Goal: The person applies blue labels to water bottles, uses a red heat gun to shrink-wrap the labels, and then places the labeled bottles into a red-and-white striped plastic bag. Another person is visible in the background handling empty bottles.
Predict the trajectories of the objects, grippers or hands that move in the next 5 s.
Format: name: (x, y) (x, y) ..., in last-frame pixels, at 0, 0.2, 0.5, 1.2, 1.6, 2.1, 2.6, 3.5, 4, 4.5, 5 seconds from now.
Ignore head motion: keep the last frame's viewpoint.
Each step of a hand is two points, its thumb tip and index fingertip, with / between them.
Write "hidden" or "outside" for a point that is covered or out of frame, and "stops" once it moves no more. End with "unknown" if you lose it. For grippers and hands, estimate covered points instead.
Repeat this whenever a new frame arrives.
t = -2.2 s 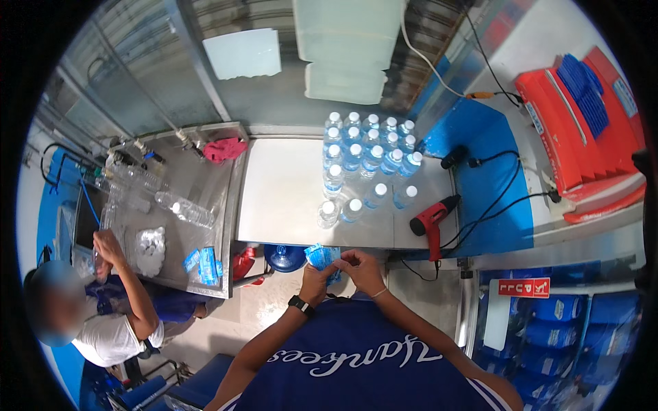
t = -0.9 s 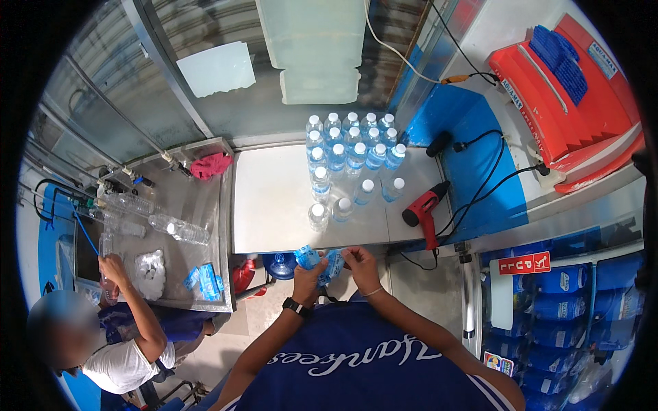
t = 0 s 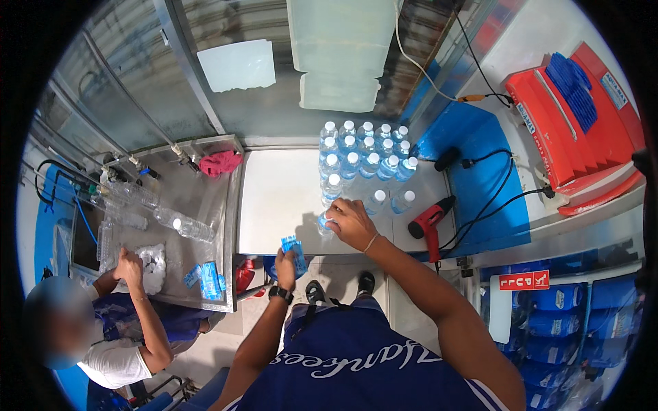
red heat gun: (430, 221) (430, 221) (430, 221) (422, 219) (415, 228) (447, 262) (442, 260) (446, 257) (445, 256) (436, 247) (432, 251)
stack of blue labels: (294, 255) (280, 229) (274, 224) (284, 228) stops
white-capped water bottle: (404, 200) (404, 200) (404, 200) (404, 200) (401, 205) (399, 204) (399, 202) (403, 198) (406, 186) stops
white-capped water bottle: (376, 201) (376, 201) (376, 201) (376, 201) hidden hidden hidden hidden hidden (385, 209) (394, 207)
left hand: (290, 250)/(294, 247) (280, 235)/(276, 232) (274, 232)/(265, 222) (393, 227)/(399, 204) (390, 206)/(400, 198) (388, 201)/(401, 199) (394, 204)/(399, 195) (393, 193)/(401, 183) (400, 189)/(404, 173) (363, 206)/(375, 199) (378, 211)/(384, 195)
right hand: (329, 224)/(329, 217) (332, 230)/(326, 219) (328, 227)/(322, 221) (414, 237)/(426, 228) (409, 247)/(421, 235) (444, 281)/(434, 269) (438, 277)/(428, 266) (442, 275)/(432, 263) (441, 275)/(430, 264) (435, 267)/(422, 257) (433, 273)/(420, 260)

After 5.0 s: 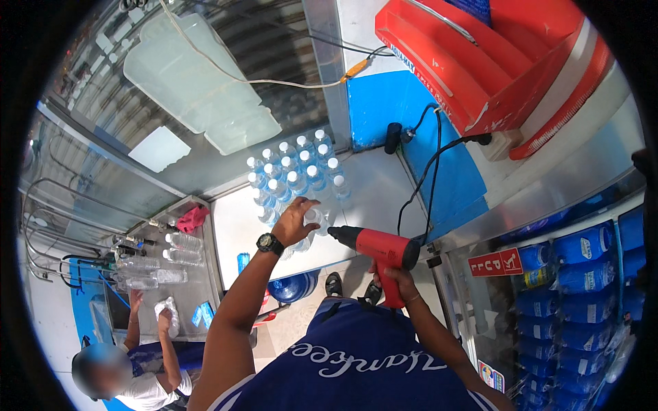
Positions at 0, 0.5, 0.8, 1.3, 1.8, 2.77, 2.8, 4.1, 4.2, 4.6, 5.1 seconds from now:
red heat gun: (382, 249) (387, 251) (379, 252) (368, 250) (367, 255) (351, 252) (351, 252) (367, 257) (370, 256) (370, 240) (389, 212)
white-capped water bottle: (319, 218) (323, 194) stops
white-capped water bottle: (299, 239) (299, 238) (298, 237) (298, 236) (299, 233) (303, 201) stops
white-capped water bottle: (284, 248) (284, 248) (284, 248) hidden hidden (276, 254) (276, 254) (285, 205) stops
left hand: (317, 224)/(317, 206) (322, 198)/(322, 180) (294, 237)/(290, 220) (295, 239)/(290, 227) (296, 239)/(298, 226) (272, 260)/(272, 248) (272, 260)/(273, 248) (290, 210)/(285, 194) (281, 217)/(271, 202) (177, 241)/(159, 237) (191, 242)/(182, 239)
right hand: (387, 272)/(376, 260) (389, 275)/(379, 263) (385, 275)/(374, 265) (376, 271)/(364, 263) (376, 277)/(364, 269) (365, 274)/(351, 267) (362, 273)/(350, 267) (377, 278)/(366, 270) (378, 275)/(368, 269) (374, 261)/(378, 250) (389, 232)/(398, 216)

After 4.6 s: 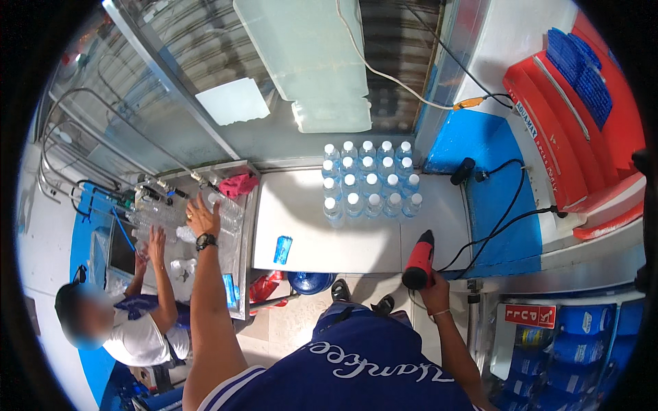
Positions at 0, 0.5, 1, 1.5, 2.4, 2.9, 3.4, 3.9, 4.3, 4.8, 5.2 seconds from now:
red heat gun: (421, 262) (438, 239) stops
stack of blue labels: (283, 250) (283, 250) (283, 250) (283, 250) (289, 245) (300, 267) (321, 287) (346, 290) (344, 284) (324, 274) (331, 272)
white-capped water bottle: (226, 207) (236, 210) (338, 239) (349, 235) (354, 237) stops
white-capped water bottle: (224, 220) (227, 217) (323, 237) (326, 237) stops
blue label sleeve: hidden hidden hidden hidden hidden hidden hidden (362, 294) (363, 286) (350, 276) (354, 276)
left hand: (217, 203)/(197, 193) (233, 209)/(223, 202) (342, 242)/(332, 230) (354, 241)/(341, 222) (295, 258)/(281, 251) (305, 266)/(312, 261) (331, 287)/(332, 284) (362, 291)/(358, 289) (356, 284)/(357, 282) (335, 273)/(340, 275) (345, 276)/(346, 276)
right hand: (417, 282)/(423, 272) (431, 257)/(443, 245) (424, 265)/(440, 247) (391, 292)/(395, 274) (361, 288)/(360, 275) (325, 284)/(328, 270) (334, 294)/(337, 287) (366, 286)/(365, 287) (371, 279)/(371, 279) (362, 276)/(362, 278) (357, 279)/(360, 280)

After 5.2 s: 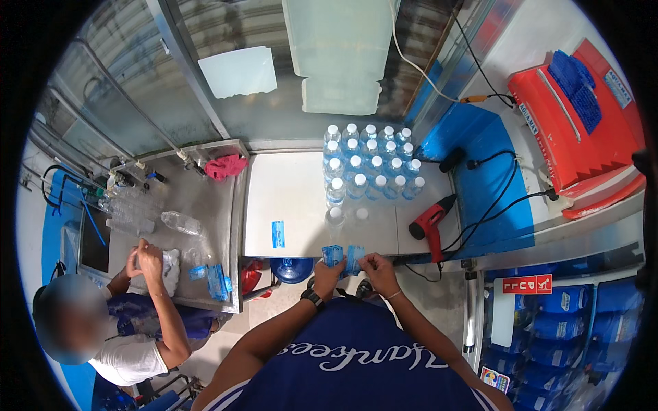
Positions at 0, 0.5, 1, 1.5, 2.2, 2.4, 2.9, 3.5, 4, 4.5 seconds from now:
stack of blue labels: (332, 256) (321, 261) (302, 271) (312, 276) (312, 277) (312, 271) (318, 263) (319, 260) (311, 259) (303, 256)
blue label sleeve: (355, 259) (365, 213) (370, 215) (357, 213) (360, 216) (360, 223) stops
left hand: (345, 259)/(345, 260) (331, 258)/(332, 263) (313, 269)/(315, 272) (321, 273)/(325, 277) (321, 275)/(323, 280) (321, 272)/(325, 271) (329, 265)/(331, 261) (335, 266)/(332, 260) (331, 263)/(326, 255) (319, 258)/(317, 254)
right hand: (359, 262)/(361, 263) (369, 224)/(375, 220) (375, 220)/(380, 218) (355, 219)/(364, 201) (353, 224)/(368, 199) (351, 229)/(368, 201) (340, 260)/(344, 254) (336, 261)/(336, 261) stops

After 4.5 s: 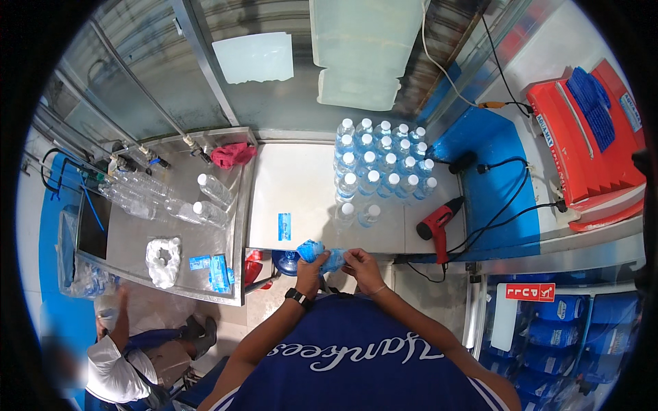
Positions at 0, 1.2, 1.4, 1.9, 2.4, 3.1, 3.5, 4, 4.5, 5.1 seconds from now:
stack of blue labels: (311, 251) (302, 263) (300, 259) (297, 264) (293, 266) (208, 220) (211, 227) (277, 227) (298, 221) (318, 270)
white-capped water bottle: (214, 189) (214, 189) (214, 189) (214, 189) (214, 189) (212, 186) (222, 189) (354, 255) (394, 229) (387, 233)
white-capped water bottle: (210, 214) (210, 214) (210, 214) (210, 214) (210, 214) (211, 213) (215, 222) (281, 234) (310, 222) (317, 222)
blue label sleeve: (333, 260) (341, 219) (335, 218) (343, 219) (343, 219) hidden hidden hidden hidden hidden
blue label sleeve: hidden hidden hidden (314, 261) (313, 265) (204, 185) (216, 188) (352, 250) (395, 229) (386, 234)
left hand: (326, 253)/(324, 248) (303, 256)/(310, 253) (305, 256)/(309, 251) (314, 262)/(311, 257) (304, 260)/(306, 254) (232, 213)/(201, 210) (231, 222)/(212, 218) (297, 242)/(281, 224) (324, 233)/(304, 214) (324, 263)/(326, 256)
right hand: (347, 253)/(343, 254) (355, 221)/(348, 215) (337, 224)/(330, 212) (313, 254)/(314, 253) (316, 251)/(317, 252) (205, 187)/(206, 180) (220, 192)/(217, 176) (352, 258)/(354, 237) (392, 237)/(397, 220) (379, 248)/(383, 229)

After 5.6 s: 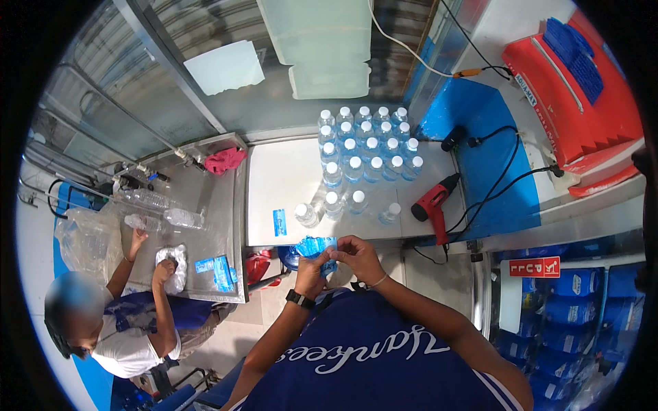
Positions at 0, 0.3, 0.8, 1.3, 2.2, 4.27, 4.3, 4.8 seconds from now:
red heat gun: (434, 201) (434, 201) (434, 201) (434, 201) (434, 201) (432, 213) (432, 216) (450, 261)
stack of blue labels: (316, 250) (307, 250) (290, 247) (282, 258) (288, 255) (271, 208) (271, 207) (263, 199)
blue label sleeve: (328, 247) (324, 247) (317, 250) (303, 212) (307, 217) hidden hidden hidden
left hand: (329, 249)/(328, 240) (325, 251)/(320, 236) (305, 248)/(303, 237) (289, 249)/(293, 247) (295, 253)/(300, 247) (276, 207)/(271, 206) (275, 206)/(271, 205) (267, 194)/(252, 184)
right hand: (332, 254)/(335, 247) (330, 251)/(334, 244) (325, 244)/(324, 244) (308, 215)/(307, 207) (303, 264)/(307, 251) (427, 227)/(436, 222) (427, 231)/(435, 225) (436, 285)/(432, 276)

